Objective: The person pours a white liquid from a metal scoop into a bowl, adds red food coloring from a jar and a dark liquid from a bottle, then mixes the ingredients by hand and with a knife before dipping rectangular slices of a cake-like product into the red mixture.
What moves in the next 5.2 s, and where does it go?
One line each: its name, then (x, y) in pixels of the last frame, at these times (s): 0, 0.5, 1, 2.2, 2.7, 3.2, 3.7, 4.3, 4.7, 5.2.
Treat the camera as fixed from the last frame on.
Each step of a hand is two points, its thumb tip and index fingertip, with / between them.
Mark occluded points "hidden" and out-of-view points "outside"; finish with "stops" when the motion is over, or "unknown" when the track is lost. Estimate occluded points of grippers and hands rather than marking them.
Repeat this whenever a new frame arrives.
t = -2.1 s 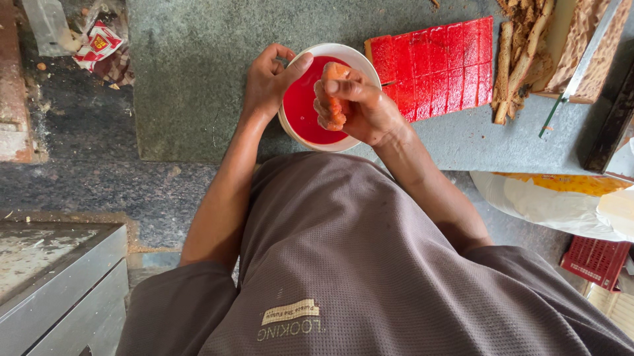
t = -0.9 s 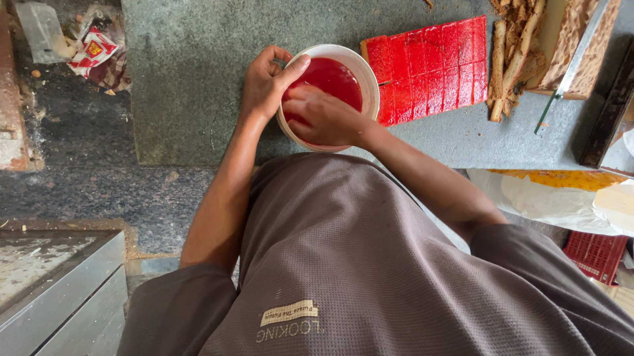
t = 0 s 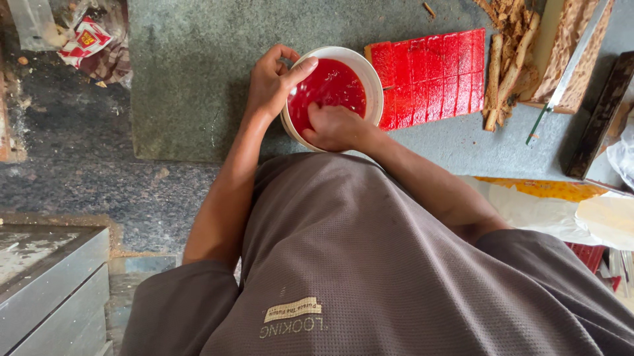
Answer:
right hand: (309, 130)/(321, 114) (301, 108)/(298, 120) (337, 81)/(318, 89) (300, 131)/(297, 127) (321, 135)/(323, 129) (325, 118)/(325, 97) (311, 122)/(296, 88) (295, 100)/(290, 91) (306, 128)/(313, 129) (299, 124)/(295, 104)

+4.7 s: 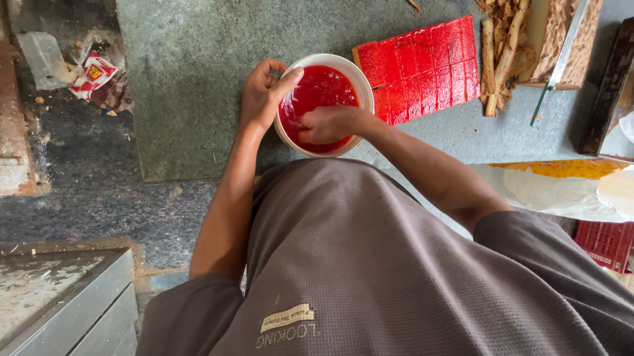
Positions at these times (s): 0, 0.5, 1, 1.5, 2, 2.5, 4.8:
left hand: (298, 71)/(289, 75) (298, 72)/(289, 74) (298, 72)/(289, 74) (294, 72)/(287, 74) (296, 78)/(289, 79) (296, 58)/(290, 58) unknown
right hand: (303, 136)/(311, 136) (294, 133)/(288, 115) (313, 134)/(318, 116) (315, 111)/(307, 106) (306, 124)/(299, 98) (329, 107)/(320, 100) unknown

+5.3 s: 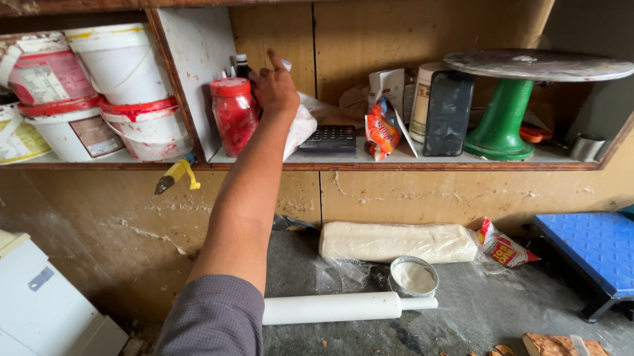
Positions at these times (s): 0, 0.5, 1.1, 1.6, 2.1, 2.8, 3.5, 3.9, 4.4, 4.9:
dark bottle with yellow label: hidden (302, 93) outside outside outside outside outside outside outside outside
small white bottle cap: (285, 65) (303, 67) outside outside outside outside outside outside outside outside
left hand: (284, 82)/(268, 44) (303, 103)/(283, 52) outside outside outside outside outside outside outside outside

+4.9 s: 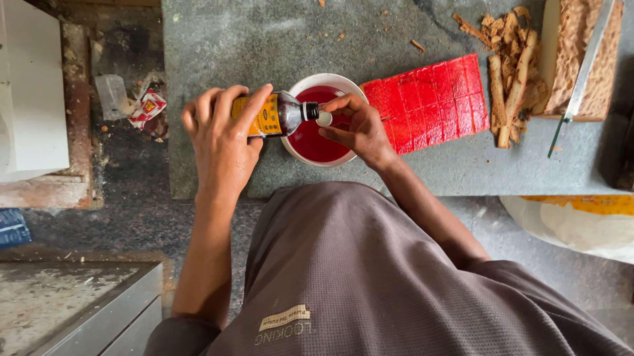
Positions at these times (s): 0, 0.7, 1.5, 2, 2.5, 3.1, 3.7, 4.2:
dark bottle with yellow label: (266, 115) (268, 111) (270, 113) (270, 114) (274, 114) (259, 132) (287, 141) (288, 141)
small white bottle cap: (324, 119) (325, 115) (325, 119) (327, 120) (332, 119) (339, 111) (332, 115) (330, 121)
left hand: (256, 138)/(267, 89) (251, 131)/(277, 86) (251, 133)/(279, 87) (250, 135)/(281, 90) (259, 141)/(278, 91) (267, 153)/(248, 104) (297, 162)/(279, 113) (301, 165)/(284, 111)
right hand: (323, 134)/(328, 110) (324, 130)/(330, 105) (324, 134)/(330, 109) (327, 134)/(331, 111) (331, 135)/(336, 111) (340, 128)/(337, 103) (333, 135)/(337, 102) (335, 136)/(321, 108)

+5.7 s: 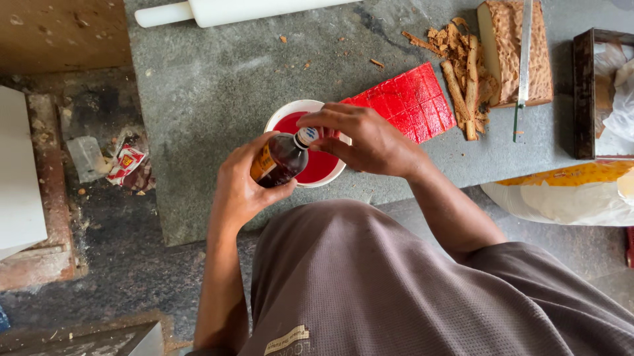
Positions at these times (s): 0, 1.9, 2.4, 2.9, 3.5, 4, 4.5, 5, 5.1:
white plastic tub of red liquid: (307, 143) (307, 143) (307, 143) (307, 143) (322, 164) (328, 166) (319, 154) (331, 175) (331, 175)
long knife with green handle: (524, 67) (524, 67) (524, 67) (524, 67) (524, 67) (524, 67) (582, 63) (465, 85) (451, 85)

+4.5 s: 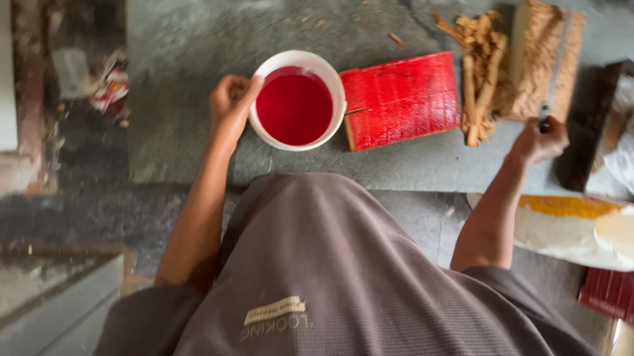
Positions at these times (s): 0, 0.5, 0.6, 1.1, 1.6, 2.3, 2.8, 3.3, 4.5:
long knife with green handle: (553, 84) (441, 68) (429, 65) (428, 80) (429, 106) (346, 145) (327, 113) (321, 127) (338, 159)
left hand: (259, 82)/(252, 90) (297, 97)/(256, 51) (306, 107)/(265, 49) (308, 97)/(305, 106) (246, 60)/(243, 74) (258, 81)/(252, 103) (264, 78)/(255, 102) (266, 78)/(257, 98) (260, 78)/(255, 90)
right hand: (536, 120)/(547, 117) (535, 75)/(515, 79) (540, 68)/(514, 74) (504, 83)/(467, 61) (367, 96)/(366, 93) (305, 127)/(302, 118) (298, 122)/(291, 114) (298, 120)/(291, 113) (308, 145)/(296, 137)

